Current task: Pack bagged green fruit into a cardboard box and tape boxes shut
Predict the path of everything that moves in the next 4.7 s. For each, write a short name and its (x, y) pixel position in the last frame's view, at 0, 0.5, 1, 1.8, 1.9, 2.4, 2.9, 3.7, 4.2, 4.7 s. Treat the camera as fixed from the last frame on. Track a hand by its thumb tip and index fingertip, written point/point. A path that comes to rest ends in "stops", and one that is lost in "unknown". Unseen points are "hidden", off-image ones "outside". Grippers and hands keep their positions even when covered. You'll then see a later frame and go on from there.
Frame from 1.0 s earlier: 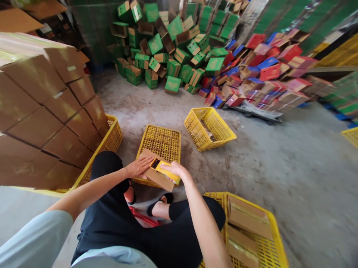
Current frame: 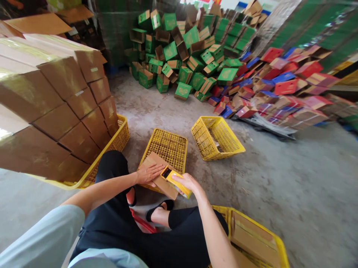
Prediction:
yellow tape dispenser: (176, 182) (183, 188) (183, 189) (188, 195) (188, 195) (188, 194) (183, 194) (187, 198) (187, 199) hidden
left hand: (156, 185)/(164, 170) (157, 185)/(165, 172) (161, 191)/(170, 176) (162, 190)/(171, 178) (162, 191)/(172, 179) (166, 193)/(175, 181) (164, 188)/(173, 177) (168, 194)/(176, 179) stops
right hand: (172, 175)/(174, 184) (179, 182)/(182, 192) (180, 183)/(183, 192) (184, 188)/(188, 199) (184, 188)/(188, 199) (184, 189)/(187, 198) (181, 186)/(182, 196) (185, 190)/(186, 201) (185, 192)/(186, 201) unknown

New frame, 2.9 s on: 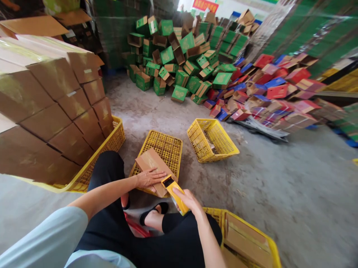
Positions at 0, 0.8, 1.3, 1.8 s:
yellow tape dispenser: (176, 194) (180, 199) (180, 200) hidden
left hand: (157, 189)/(167, 178) (161, 195)/(170, 179) stops

